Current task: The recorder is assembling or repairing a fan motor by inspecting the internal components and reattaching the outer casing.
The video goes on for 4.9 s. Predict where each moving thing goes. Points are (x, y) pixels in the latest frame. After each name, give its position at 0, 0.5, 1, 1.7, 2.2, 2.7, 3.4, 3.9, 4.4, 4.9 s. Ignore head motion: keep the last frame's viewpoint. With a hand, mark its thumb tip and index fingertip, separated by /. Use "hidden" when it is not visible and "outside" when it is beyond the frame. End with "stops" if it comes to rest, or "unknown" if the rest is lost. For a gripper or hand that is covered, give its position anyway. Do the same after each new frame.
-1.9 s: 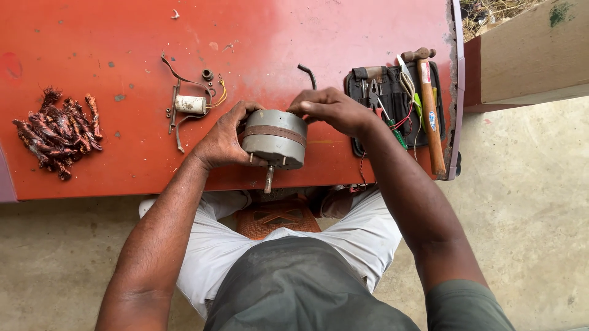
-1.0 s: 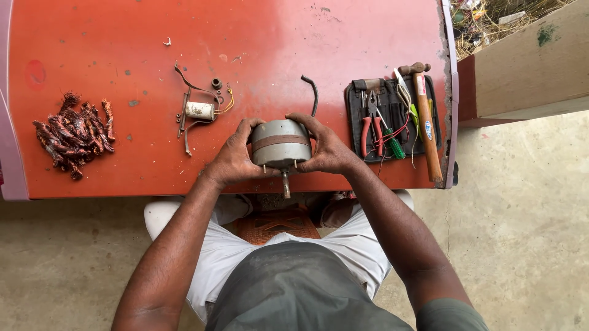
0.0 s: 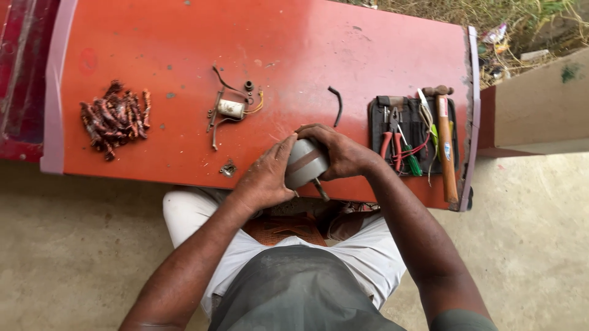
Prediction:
grey cylindrical fan motor: (305, 164) (294, 143) (292, 142) stops
small metal nut: (249, 95) (249, 95) hidden hidden (267, 77) (287, 109) (310, 149) stops
left hand: (295, 195)/(291, 132) (298, 175)/(269, 125) (295, 175)/(262, 128) (291, 177)/(258, 130) (292, 180)/(261, 133) (298, 177)/(264, 129) (304, 175)/(264, 131) (302, 175)/(267, 129) (266, 141)/(267, 135) (263, 139)/(265, 135)
right hand: (318, 181)/(296, 134) (311, 151)/(287, 119) (259, 88)/(257, 85) (251, 87)/(252, 90) (277, 85)/(276, 81) (342, 161)/(344, 156) (319, 150)/(317, 144) stops

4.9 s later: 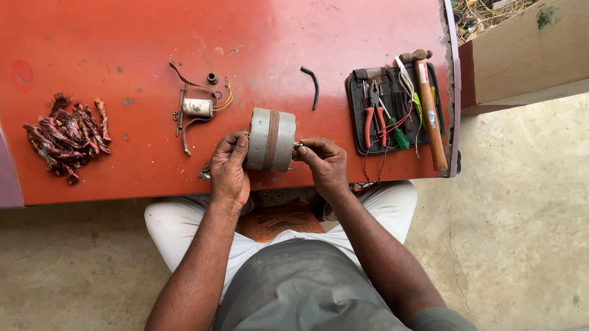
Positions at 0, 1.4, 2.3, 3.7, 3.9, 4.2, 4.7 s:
left hand: (243, 141)/(244, 136) (252, 144)/(253, 140) stops

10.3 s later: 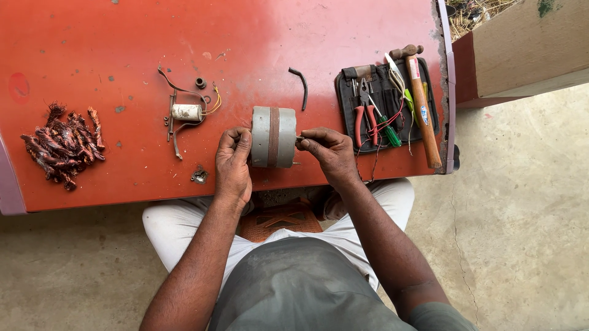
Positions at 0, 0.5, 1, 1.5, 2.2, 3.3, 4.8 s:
small metal nut: (299, 139) (299, 140) (298, 140) (298, 140) (299, 140) (298, 141) (300, 102)
right hand: (304, 141)/(302, 136) (302, 145)/(303, 139) (301, 143)/(300, 142) (303, 140)/(301, 147) (304, 137)/(302, 151) (301, 143)/(298, 141) (303, 109)/(303, 103)

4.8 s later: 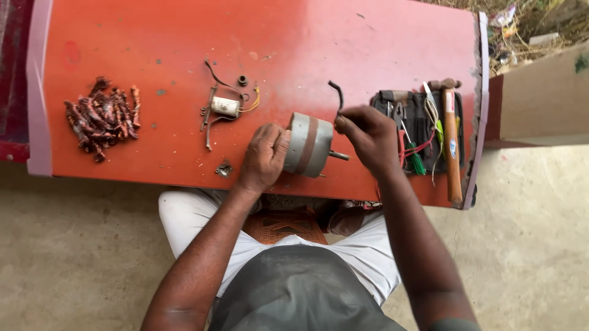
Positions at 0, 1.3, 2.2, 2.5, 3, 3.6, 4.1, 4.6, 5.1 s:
grey cylindrical fan motor: (308, 145) (299, 156) (304, 149) stops
small metal nut: (338, 115) hidden (256, 88) stops
small metal nut: (203, 109) hidden (316, 82) (344, 161) (325, 158) stops
left hand: (286, 132)/(281, 141) (283, 136)/(283, 131) (287, 141)/(283, 145) (285, 140)/(282, 143) (276, 138)/(279, 141) stops
right hand: (337, 121)/(338, 115) (208, 101)/(209, 99) (320, 96)/(318, 86) (348, 162)/(347, 154) (329, 163)/(327, 157) stops

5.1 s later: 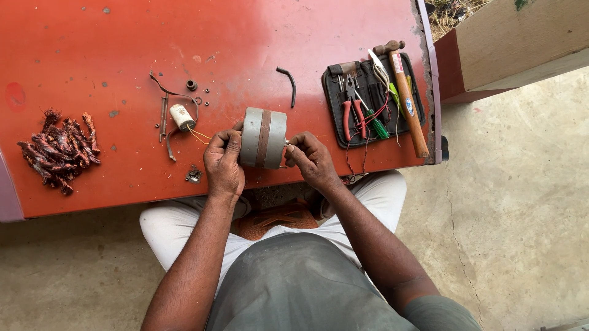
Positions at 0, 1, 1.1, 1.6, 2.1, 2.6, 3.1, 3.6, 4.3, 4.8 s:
left hand: (235, 136)/(238, 135) (235, 136)/(239, 136) (236, 137)/(239, 136) (237, 138)/(239, 137) (236, 137)/(239, 136) (236, 137)/(239, 136) (236, 137)/(239, 137) (235, 136)/(238, 136) (237, 132)/(239, 131) (214, 148)/(233, 141)
right hand: (292, 146)/(290, 146) (294, 142)/(291, 150) (293, 140)/(291, 154) (293, 142)/(291, 153) (294, 142)/(291, 150) (294, 141)/(290, 151) (292, 142)/(291, 152) (292, 140)/(290, 152) (281, 167)/(289, 144) (283, 152)/(287, 136)

